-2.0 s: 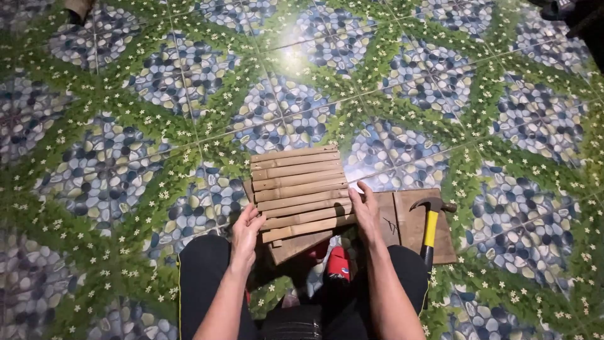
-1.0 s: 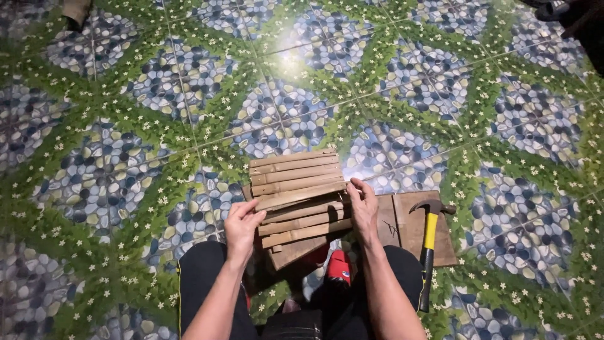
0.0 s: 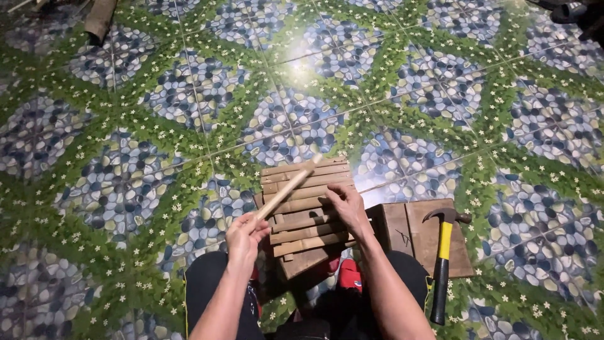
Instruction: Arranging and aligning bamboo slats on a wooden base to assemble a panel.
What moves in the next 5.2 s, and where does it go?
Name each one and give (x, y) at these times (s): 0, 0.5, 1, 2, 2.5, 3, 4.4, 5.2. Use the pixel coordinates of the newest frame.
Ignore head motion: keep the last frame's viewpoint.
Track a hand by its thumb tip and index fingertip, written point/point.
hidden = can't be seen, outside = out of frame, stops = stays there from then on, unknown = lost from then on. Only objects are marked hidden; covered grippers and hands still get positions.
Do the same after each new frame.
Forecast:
bamboo slat: (287, 190) (281, 188) (280, 191) (286, 191) (282, 187) (276, 193) (281, 197) (277, 198)
bamboo slat: (311, 220) (311, 220) (310, 223) (313, 222) (316, 216) (317, 217) (288, 200) (284, 200)
bamboo slat: (313, 231) (313, 231) (313, 231) (313, 231) (313, 231) (313, 231) (318, 233) (331, 223)
left hand: (255, 217)/(252, 215) (263, 225)/(255, 215) (267, 221)/(262, 216) (297, 221)/(284, 200) (305, 218)/(299, 208) (275, 218)/(265, 208) (289, 230)/(287, 220) (280, 232)/(279, 220)
right hand: (323, 189)/(327, 186) (319, 202)/(321, 196) (318, 224)/(317, 216) (320, 230)/(314, 225) (324, 232)/(316, 225) (335, 212)/(327, 209) (313, 240)/(314, 227) (345, 229)/(335, 228)

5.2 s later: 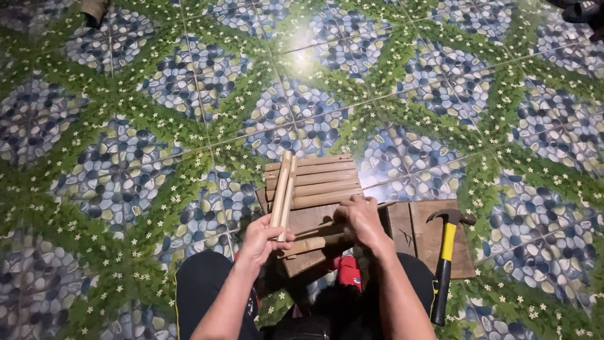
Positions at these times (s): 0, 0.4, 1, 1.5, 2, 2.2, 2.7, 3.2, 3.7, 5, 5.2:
bamboo slat: (280, 194) (286, 195) (285, 196) (280, 193) (277, 191) (286, 197) (291, 199) stops
bamboo slat: (289, 196) (294, 199) (294, 199) (290, 196) (286, 196) (294, 199) (299, 201) stops
bamboo slat: (337, 221) (317, 210) (303, 200) (298, 197) (295, 198) (302, 203) (308, 204) (311, 204) (309, 201) (310, 196) (310, 196)
bamboo slat: (323, 242) (323, 242) (323, 242) (327, 241) (343, 218) (332, 201) (318, 200) stops
left hand: (284, 229)/(282, 216) (290, 233)/(288, 222) (300, 236)/(299, 229) (295, 233)/(292, 223) (292, 234)/(287, 224) (296, 241)/(295, 227) (307, 245)/(304, 230) (314, 245)/(310, 232) (314, 243)/(297, 233) (331, 257)/(327, 228) (326, 251)/(325, 227)
right hand: (351, 228)/(340, 226) (321, 213)/(320, 206) (312, 208)/(303, 200) (324, 250)/(320, 235) (341, 218)/(343, 218) (322, 204)/(325, 196) (316, 218)/(312, 203) (312, 212)/(317, 190) (317, 211)/(319, 192) (326, 211)/(325, 197) (322, 211)/(326, 198)

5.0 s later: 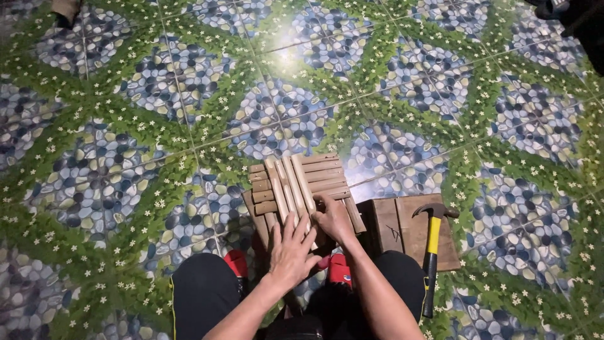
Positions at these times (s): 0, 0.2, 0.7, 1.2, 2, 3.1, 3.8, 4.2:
bamboo slat: (297, 197) (297, 197) (298, 197) (299, 197) (299, 199) (297, 197) (311, 195) (314, 187)
bamboo slat: (308, 197) (308, 197) (308, 197) (311, 196) (328, 183) (334, 185) stops
left hand: (320, 258)/(315, 229) (314, 252)/(313, 228) (310, 258)/(311, 221) (304, 255)/(310, 222) (300, 252)/(310, 222) (294, 249)/(301, 216) (300, 251)/(302, 216) (302, 251)/(305, 218)
right hand: (313, 212)/(312, 197) (310, 212)/(313, 198) (312, 213)/(312, 195) (313, 202)/(309, 202) (334, 206)/(332, 188) (307, 212)/(306, 218) (319, 214)/(318, 196) (322, 211)/(321, 187)

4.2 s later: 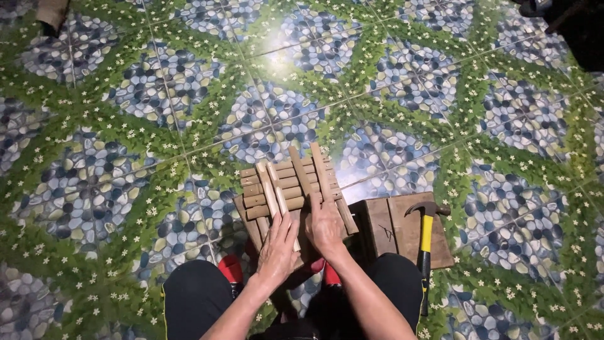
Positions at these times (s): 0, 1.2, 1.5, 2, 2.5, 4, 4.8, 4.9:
bamboo slat: (281, 202) (281, 202) (281, 202) (281, 202) (281, 202) (264, 196) (300, 188) (300, 188)
left hand: (295, 253)/(296, 220) (296, 252)/(295, 221) (296, 253)/(294, 222) (296, 253)/(294, 221) (279, 254)/(282, 217) (275, 214)/(266, 195) (304, 233)/(300, 212) (306, 233)/(300, 213)
right hand: (314, 212)/(312, 188) (329, 211)/(332, 193) (328, 214)/(326, 190) (321, 204)/(323, 191) (286, 226)/(293, 214) (285, 235)/(289, 245) (303, 218)/(296, 229) (301, 219)/(295, 230)

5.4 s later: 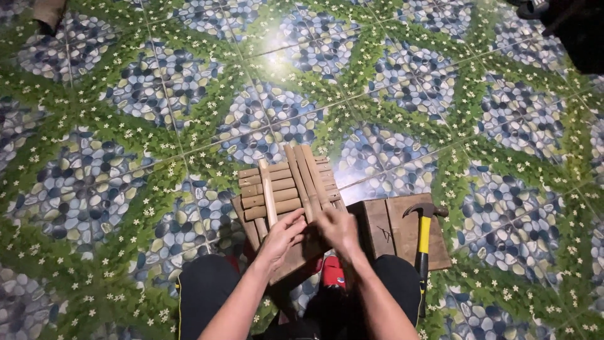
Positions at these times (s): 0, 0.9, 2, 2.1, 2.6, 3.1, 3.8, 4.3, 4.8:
bamboo slat: (270, 202) (270, 202) (272, 205) (272, 205) (297, 222) (298, 200) (287, 200) stops
bamboo slat: (299, 187) (298, 190) (296, 187) (296, 187) (296, 187) (296, 187) (296, 187) (295, 196) (293, 198)
left hand: (307, 222)/(302, 210) (310, 225)/(310, 220) (284, 232)/(265, 200) (284, 232)/(265, 201) (291, 243)/(279, 208) (291, 241)/(292, 238) (292, 222)/(286, 214) (298, 232)/(285, 213) (298, 230)/(283, 213)
right hand: (316, 217)/(318, 221) (325, 215)/(323, 199) (319, 210)/(321, 199) (319, 208)/(322, 196) (289, 212)/(282, 201) (288, 207)/(296, 211) (314, 211)/(318, 194) (315, 219)/(314, 195) (316, 218)/(313, 197)

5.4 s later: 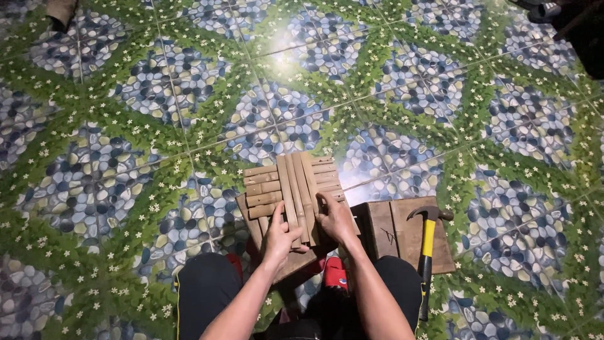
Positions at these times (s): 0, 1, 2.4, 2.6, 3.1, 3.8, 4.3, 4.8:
bamboo slat with nail holes: (295, 204) (295, 204) (295, 212) (294, 209) (292, 205) (291, 212) stops
partly assembled bamboo panel: (293, 193) (293, 193) (292, 194) (292, 193) (292, 193) (289, 200) (285, 201) (284, 202)
left hand: (301, 228)/(281, 203) (293, 230)/(274, 208) (259, 216)/(238, 202) (257, 212)/(232, 199) (258, 208)/(235, 196) (250, 217)/(233, 207) stops
right hand: (319, 216)/(316, 194) (323, 211)/(323, 196) (329, 200)/(336, 188) (330, 200)/(337, 188) (330, 196)/(336, 185) (328, 197)/(334, 187) (325, 199)/(330, 189) (324, 203)/(330, 190)

